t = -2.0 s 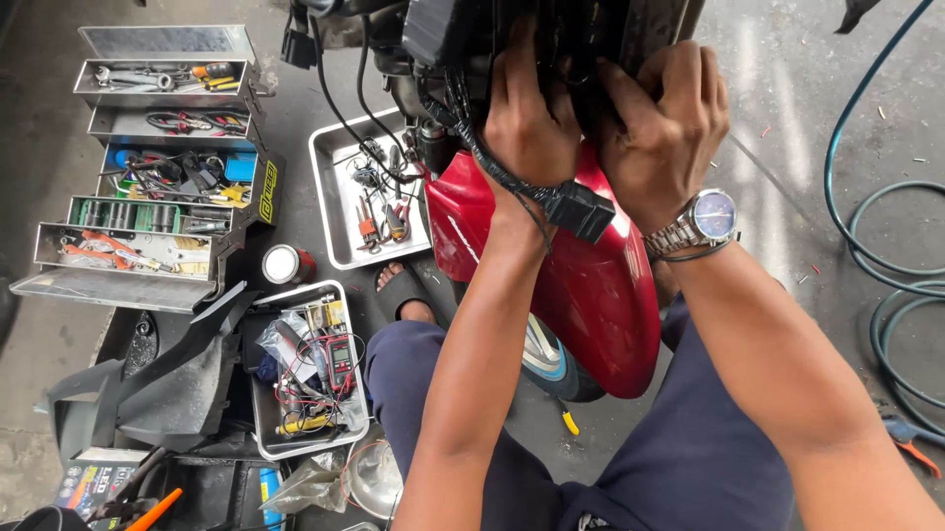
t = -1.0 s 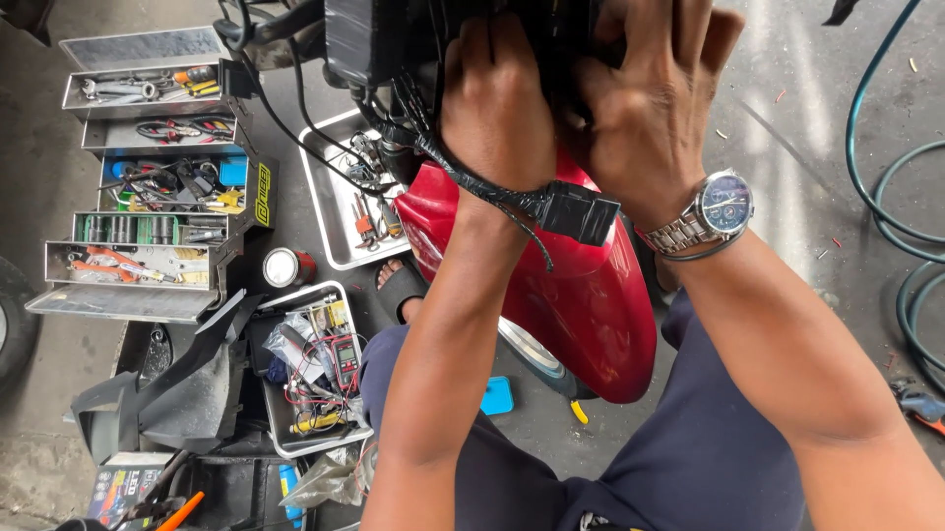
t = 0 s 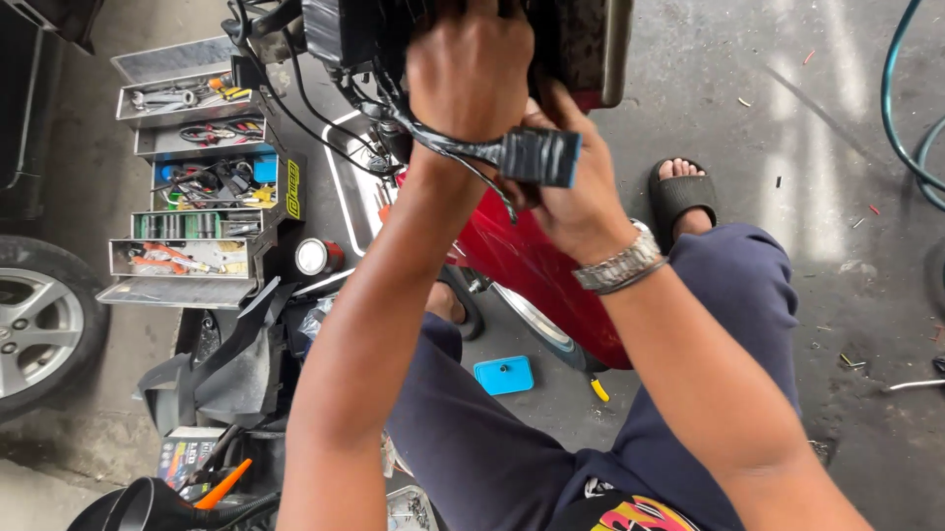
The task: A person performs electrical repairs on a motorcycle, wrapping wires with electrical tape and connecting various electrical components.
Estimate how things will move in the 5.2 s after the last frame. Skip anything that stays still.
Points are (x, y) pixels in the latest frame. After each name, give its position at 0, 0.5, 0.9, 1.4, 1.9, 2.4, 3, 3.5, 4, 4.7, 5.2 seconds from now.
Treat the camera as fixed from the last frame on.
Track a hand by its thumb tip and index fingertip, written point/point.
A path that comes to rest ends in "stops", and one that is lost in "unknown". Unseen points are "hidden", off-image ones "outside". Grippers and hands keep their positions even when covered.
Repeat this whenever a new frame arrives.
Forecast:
black taped wiring harness with blue-ended connector: (539, 156) (512, 145) (505, 191) (510, 204) (498, 196) (515, 197) (526, 186) (503, 221) (518, 209) (538, 159) outside
left hand: (495, 42)/(501, 48) (482, 55)/(486, 56) (482, 50)/(490, 34) (486, 42)/outside (476, 55)/(498, 8) (482, 52)/outside (490, 49)/(493, 9) (504, 63)/outside (521, 49)/outside (506, 144)/(499, 64) (372, 142)/(326, 118)
right hand: (519, 104)/(514, 100) (517, 102)/(517, 71) (513, 95)/(493, 76) (511, 95)/(495, 77) (513, 95)/(511, 64) (515, 103)/(508, 103) (511, 120)/(523, 141) (520, 89)/(511, 89) (516, 115)/(504, 71) (524, 156)/(501, 96) outside/(450, 8)

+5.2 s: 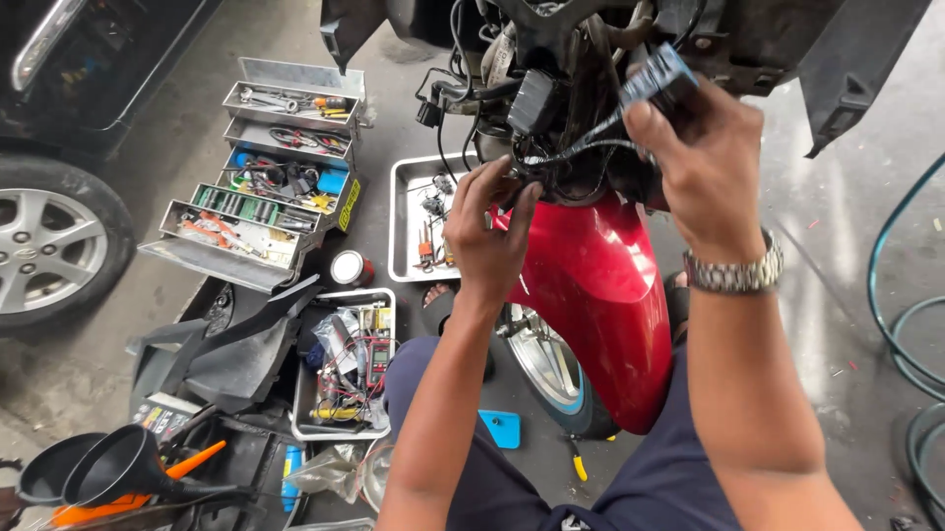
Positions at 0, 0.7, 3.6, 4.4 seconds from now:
black taped wiring harness with blue-ended connector: (659, 80) (642, 44) hidden hidden
left hand: (530, 187)/(508, 162) (544, 132)/(516, 113) (563, 148)/(538, 112) (533, 126)/(533, 114)
right hand: (627, 108)/(635, 124) (606, 65)/(625, 79) unknown

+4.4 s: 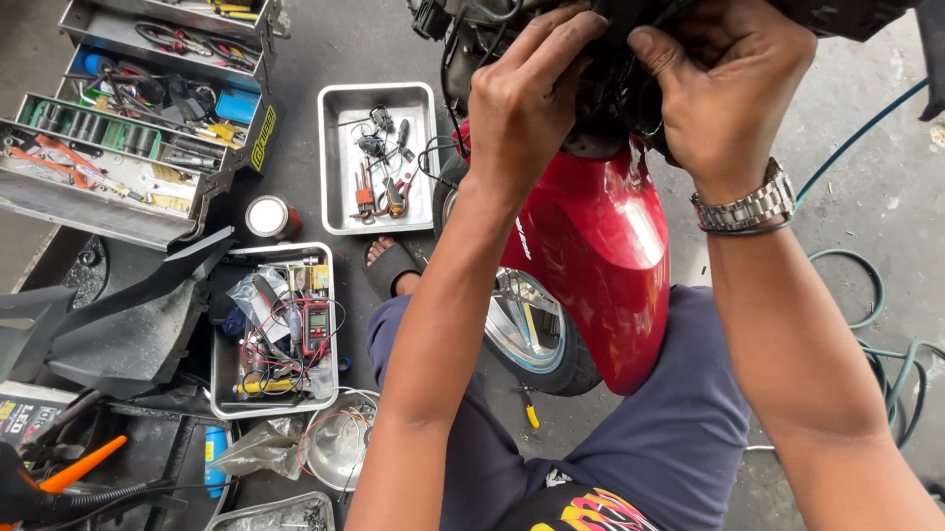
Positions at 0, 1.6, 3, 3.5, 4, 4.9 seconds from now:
black taped wiring harness with blue-ended connector: hidden (700, 12) hidden hidden (664, 47) (707, 39)
left hand: (585, 39)/(598, 20) (584, 48)/(597, 18) (555, 92)/(550, 68) (587, 89)/(584, 56) (612, 94)/(594, 62) (574, 89)/(554, 39)
right hand: (625, 20)/(655, 32) outside/(730, 5) unknown

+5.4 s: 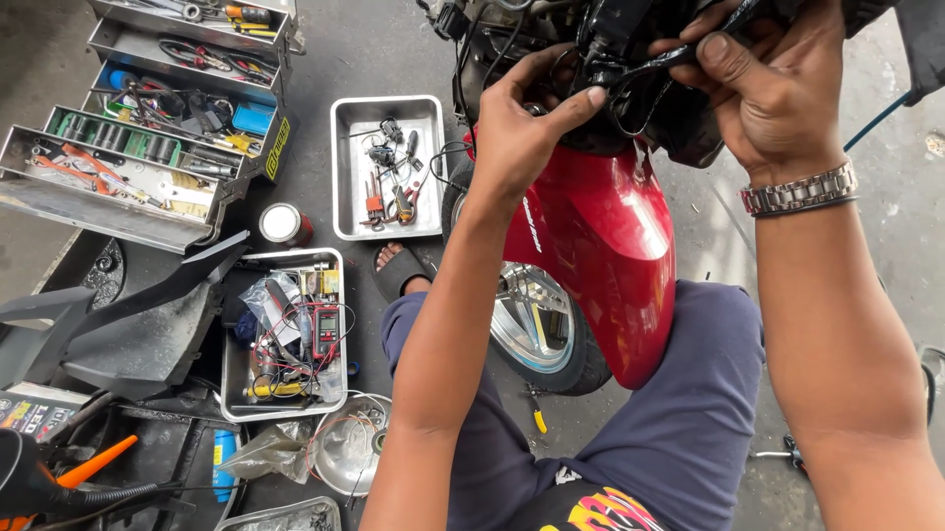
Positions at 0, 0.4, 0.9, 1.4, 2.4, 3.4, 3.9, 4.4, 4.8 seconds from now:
black taped wiring harness with blue-ended connector: (723, 27) (750, 10) (746, 8) (732, 12) hidden hidden hidden (662, 27) (691, 26)
left hand: (598, 93)/(576, 49) (607, 80)/(586, 43) (600, 78)/(577, 34) (595, 68)/(577, 27) (592, 76)/(571, 16) (624, 98)/(553, 15) (639, 126)/(617, 131) (654, 125)/(654, 117) (652, 110)/(664, 111)
right hand: (700, 39)/outside (710, 27)/outside (687, 31)/(724, 2) (673, 33)/(698, 8) (667, 6)/(687, 5) outside unknown

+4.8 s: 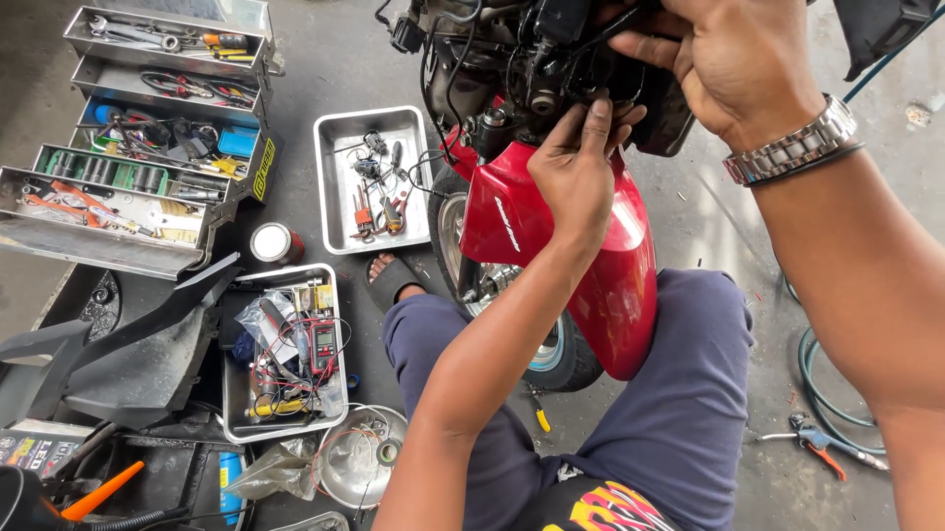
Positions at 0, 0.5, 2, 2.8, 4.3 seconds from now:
black taped wiring harness with blue-ended connector: (628, 18) (642, 12) (709, 9) (703, 46) (679, 31)
left hand: (603, 102)/(616, 102) (589, 76)/(599, 68) (587, 90)/(591, 74) (564, 87)/(538, 56) (567, 54)/(518, 15)
right hand: outside outside (646, 35)/(648, 17) (650, 47)/(670, 32) (629, 41)/(661, 12)

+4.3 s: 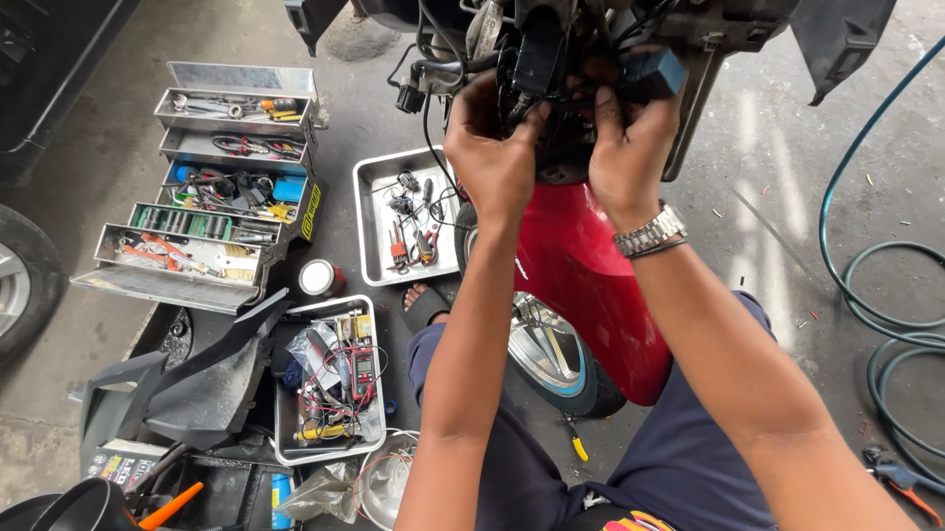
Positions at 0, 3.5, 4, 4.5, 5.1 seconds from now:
left hand: (547, 103)/(501, 75) (551, 100)/(526, 75) (549, 101)/(523, 72) (550, 94)/(526, 70) (530, 95)/(529, 70)

